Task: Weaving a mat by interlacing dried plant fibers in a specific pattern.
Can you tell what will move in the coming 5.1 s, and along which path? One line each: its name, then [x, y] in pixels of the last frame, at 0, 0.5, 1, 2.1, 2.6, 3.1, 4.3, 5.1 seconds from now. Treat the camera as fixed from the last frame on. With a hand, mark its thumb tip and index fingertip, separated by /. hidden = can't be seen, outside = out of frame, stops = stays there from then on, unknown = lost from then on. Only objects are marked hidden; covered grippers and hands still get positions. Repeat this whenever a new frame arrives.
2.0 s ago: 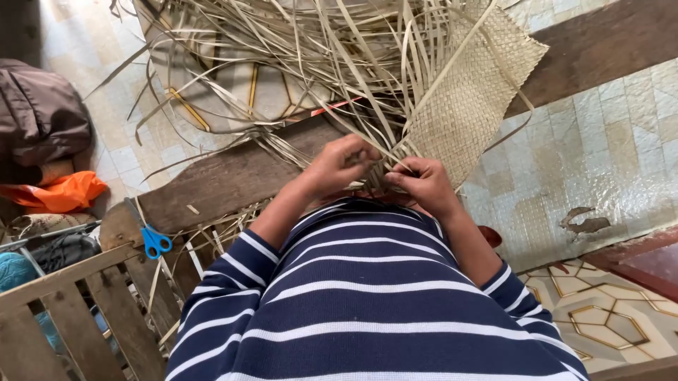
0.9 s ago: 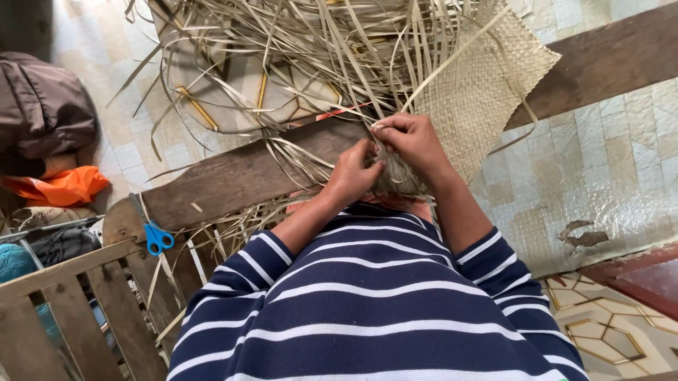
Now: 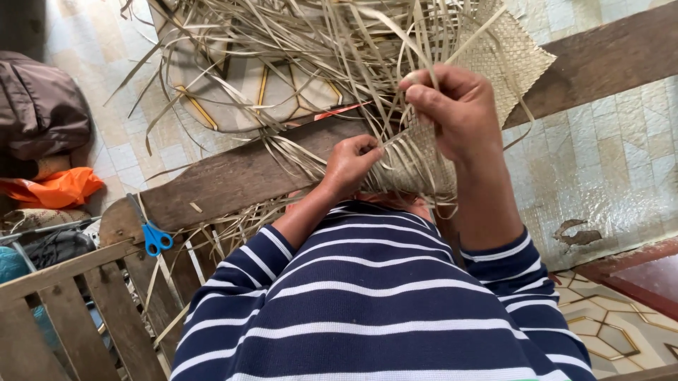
right hand: [411, 94]/[407, 86] [377, 137]/[386, 135] [372, 127]/[380, 126] [379, 188]/[383, 187] [380, 190]/[383, 187] [394, 175]/[395, 167] [394, 161]/[395, 155] [380, 147]/[386, 145]

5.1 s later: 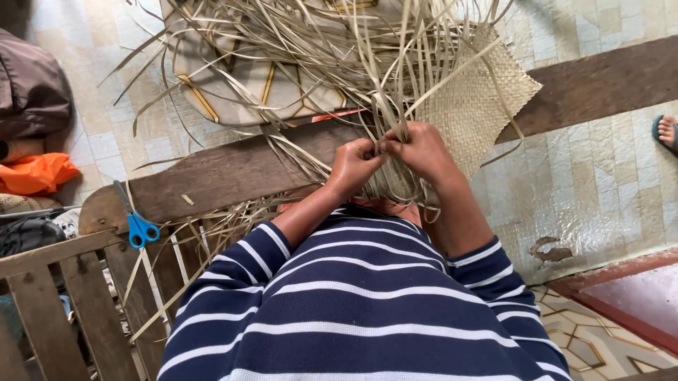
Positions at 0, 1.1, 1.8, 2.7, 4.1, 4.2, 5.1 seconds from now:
left hand: [381, 157]/[373, 162] [387, 153]/[379, 159] [390, 157]/[381, 160] [388, 157]/[388, 151] [393, 151]/[395, 145] [392, 150]/[394, 143] [395, 150]/[393, 153]
right hand: [383, 148]/[388, 146] [397, 149]/[395, 149] [392, 141]/[402, 146] [397, 165]/[398, 165] [416, 156]/[437, 143] [406, 162]/[419, 153] [396, 153]/[403, 150]

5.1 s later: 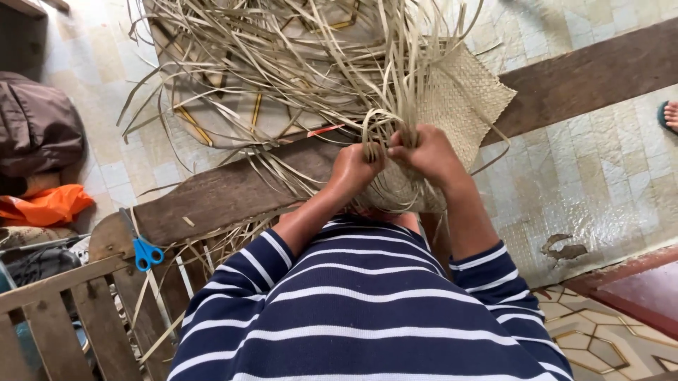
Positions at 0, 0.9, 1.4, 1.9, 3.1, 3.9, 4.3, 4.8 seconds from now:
partly woven straw mat with loose strips: [447, 119] [444, 125] [442, 123] [437, 122] [441, 114] [440, 121] [430, 115] [430, 115]
left hand: [385, 157]/[383, 159] [384, 151]/[384, 148] [380, 95]/[384, 91] [325, 146]/[332, 137] [348, 165]/[344, 166] [250, 210]/[251, 209] [305, 338]/[316, 323] [305, 316]/[303, 319]
right hand: [384, 160]/[391, 156] [481, 133]/[542, 95] [408, 217]/[415, 233] [440, 214]/[437, 208] [391, 157]/[386, 144] [381, 163]/[380, 149] [388, 158]/[385, 148] [389, 159]/[387, 150]

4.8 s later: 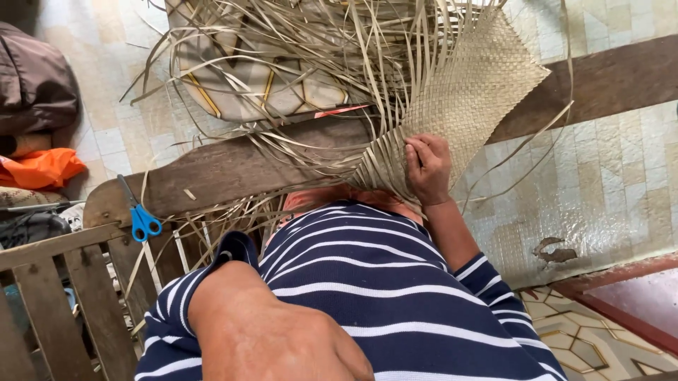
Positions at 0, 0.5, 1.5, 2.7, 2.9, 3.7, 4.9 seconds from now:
left hand: [345, 304]/[342, 306] [365, 174]/[386, 169] [368, 145]/[369, 145] [366, 146]/[366, 147] [368, 147]/[366, 148] [365, 151]/[364, 147] [371, 145]/[361, 144]
right hand: [407, 147]/[406, 138] [400, 154]/[399, 146] [380, 165]/[380, 149] [383, 160]/[385, 144] [384, 160]/[385, 142] [381, 160]/[384, 143] [381, 159]/[381, 146]

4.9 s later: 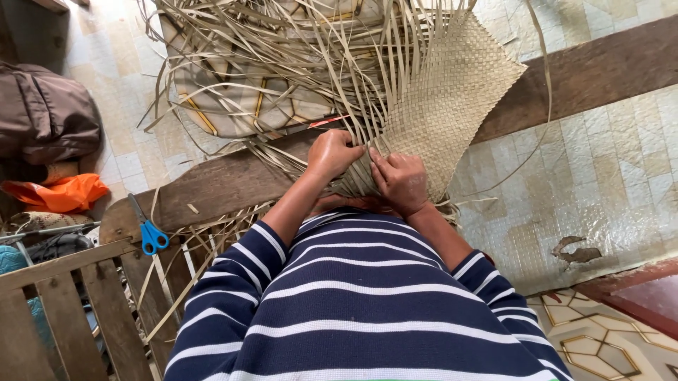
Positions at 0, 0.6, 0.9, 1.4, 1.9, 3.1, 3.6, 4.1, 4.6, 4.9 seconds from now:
left hand: [363, 151]/[355, 151] [362, 152]/[355, 152] [363, 152]/[352, 154] [356, 126]/[353, 148] [355, 129]/[354, 147] [365, 154]/[358, 156] [378, 144]/[368, 150] [385, 149]/[383, 136] [391, 150]/[399, 128] [396, 29]/outside
right hand: [373, 164]/[371, 151] [370, 164]/[371, 155] [369, 165]/[372, 158] [371, 164]/[372, 155] [374, 159]/[377, 144] [391, 156]/[391, 148] [393, 155]/[391, 147] [394, 136]/[391, 130] [398, 136]/[403, 130] [401, 139]/[395, 132]

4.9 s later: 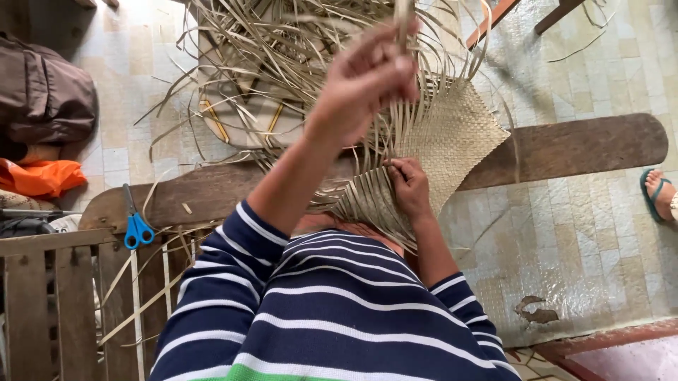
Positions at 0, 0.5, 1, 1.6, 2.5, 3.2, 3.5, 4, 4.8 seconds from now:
left hand: [406, 67]/[415, 22] [398, 161]/[404, 156] [393, 155]/[387, 154] unknown
right hand: [391, 170]/[386, 164] [395, 164]/[392, 164] [390, 166]/[390, 163] [385, 167]/[382, 166] [381, 167]/[381, 166] [371, 167]/[391, 156] [370, 167]/[392, 159] [381, 166]/[393, 161] [382, 175]/[388, 171]

